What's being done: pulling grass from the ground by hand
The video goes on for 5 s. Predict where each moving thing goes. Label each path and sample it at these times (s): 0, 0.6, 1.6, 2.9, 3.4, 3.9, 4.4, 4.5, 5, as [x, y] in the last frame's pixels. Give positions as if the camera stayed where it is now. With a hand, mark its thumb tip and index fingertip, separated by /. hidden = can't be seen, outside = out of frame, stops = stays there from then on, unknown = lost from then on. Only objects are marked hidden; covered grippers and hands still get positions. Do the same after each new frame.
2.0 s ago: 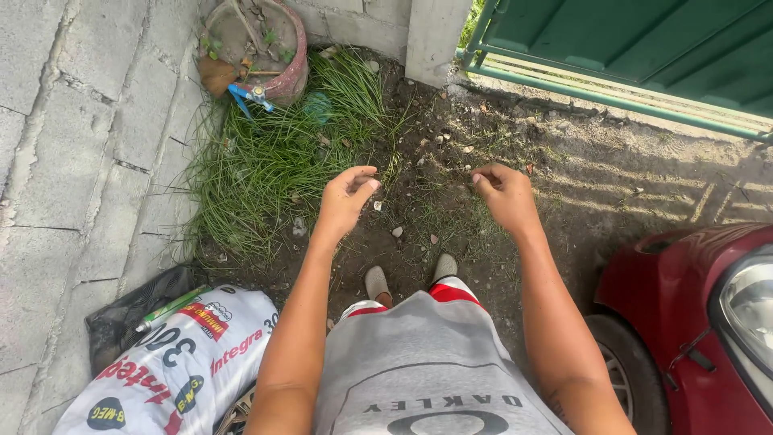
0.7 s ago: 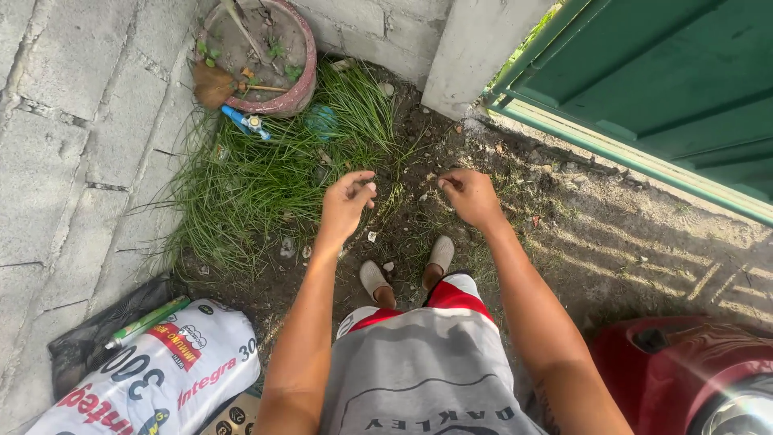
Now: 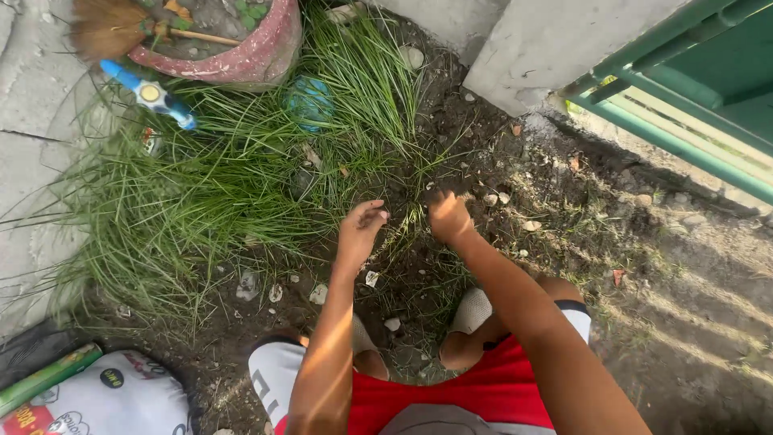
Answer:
bunch of green grass: hidden hidden [392, 228] [403, 227] [405, 228] [383, 240] [365, 232] [365, 231] [380, 228]
left hand: [386, 216]/[383, 202] [396, 205]/[394, 196] [386, 209]/[394, 207] [387, 203]/[393, 204] [394, 202]/[401, 202] [369, 205]/[373, 203] [361, 200]/[365, 198] [365, 200]/[370, 201] [383, 197]/[383, 201]
right hand: [437, 214]/[440, 212] [425, 200]/[432, 198] [411, 194]/[418, 196] [407, 197]/[410, 198] [447, 179]/[448, 184] [374, 212]/[374, 211] [392, 203]/[393, 202] [399, 196]/[402, 199] [379, 182]/[375, 173]

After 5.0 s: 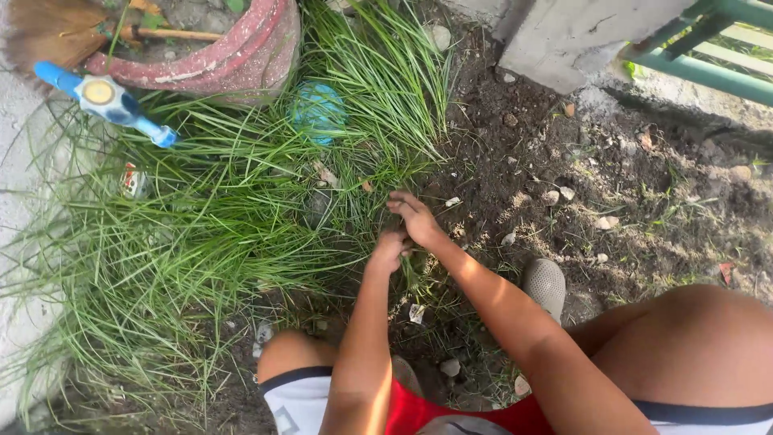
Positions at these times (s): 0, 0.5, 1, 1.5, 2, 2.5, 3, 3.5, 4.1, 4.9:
bunch of green grass: [408, 263] [387, 264] [403, 258] [401, 221] [393, 223] [388, 221] [391, 221] [401, 231] [310, 216] [285, 233]
left hand: [407, 222]/[407, 227] [371, 237]/[371, 246] [387, 228]/[392, 228] [370, 219]/[380, 218] [366, 214]/[378, 224] [366, 216]/[379, 225] [368, 214]/[380, 223] [377, 212]/[388, 214] [332, 216]/[337, 216] [319, 236]/[330, 242]
right hand: [401, 206]/[392, 193] [406, 201]/[386, 178] [409, 204]/[412, 204] [389, 227]/[386, 215] [417, 139]/[451, 102] [393, 139]/[402, 113] [396, 165]/[392, 161] [418, 197]/[420, 190] [372, 192]/[368, 181] [351, 156]/[345, 143]

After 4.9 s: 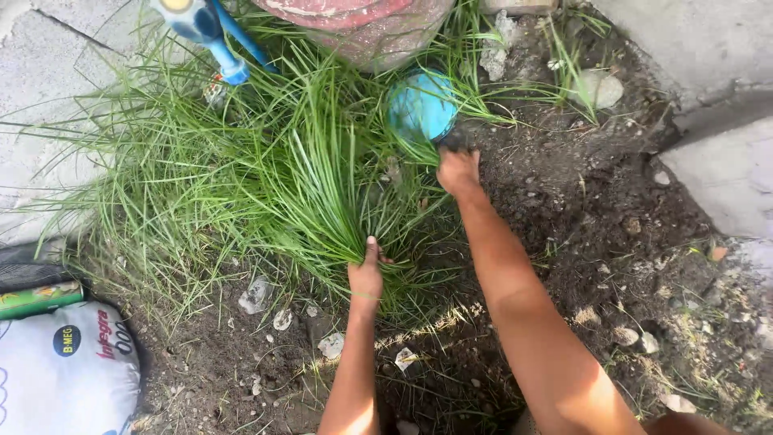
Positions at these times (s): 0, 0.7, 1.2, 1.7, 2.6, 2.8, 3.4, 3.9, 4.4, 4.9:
bunch of green grass: [341, 217] [366, 194] [322, 201] [351, 203] [351, 185] [359, 182] [362, 179] [331, 179] [313, 189] [313, 195]
left hand: [371, 239]/[378, 249] [405, 228]/[398, 225] [358, 223]/[364, 222] [386, 233]/[386, 246] [395, 216]/[399, 223] [404, 216]/[404, 216] [403, 212]/[402, 210] [368, 204]/[371, 214] [349, 210]/[351, 213] [350, 221]/[355, 228]
right hand: [444, 170]/[446, 154] [414, 236]/[416, 228] [425, 197]/[425, 176] [471, 127]/[475, 116] [517, 142]/[523, 122] [538, 94]/[586, 53] [496, 168]/[497, 156] [381, 244]/[383, 239] [484, 189]/[479, 168] [481, 182]/[472, 176]

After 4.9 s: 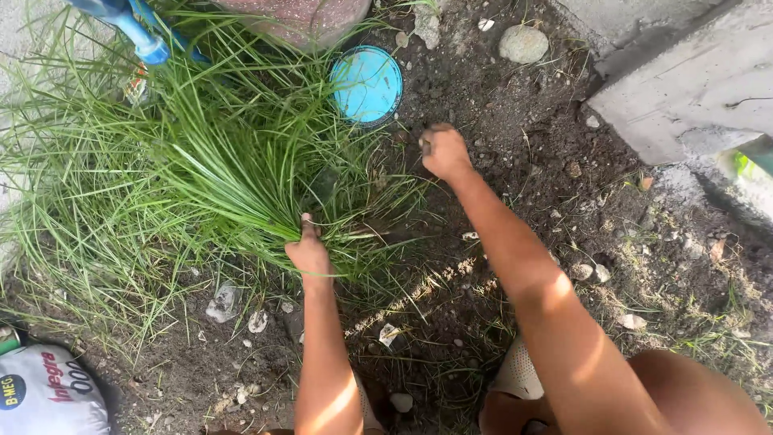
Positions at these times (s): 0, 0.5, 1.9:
bunch of green grass: [260, 196] [245, 207] [246, 223]
left hand: [306, 214]/[313, 221] [292, 221]/[305, 229] [289, 236]/[294, 239]
right hand: [433, 149]/[424, 145] [441, 175]/[434, 171] [420, 162]/[418, 159]

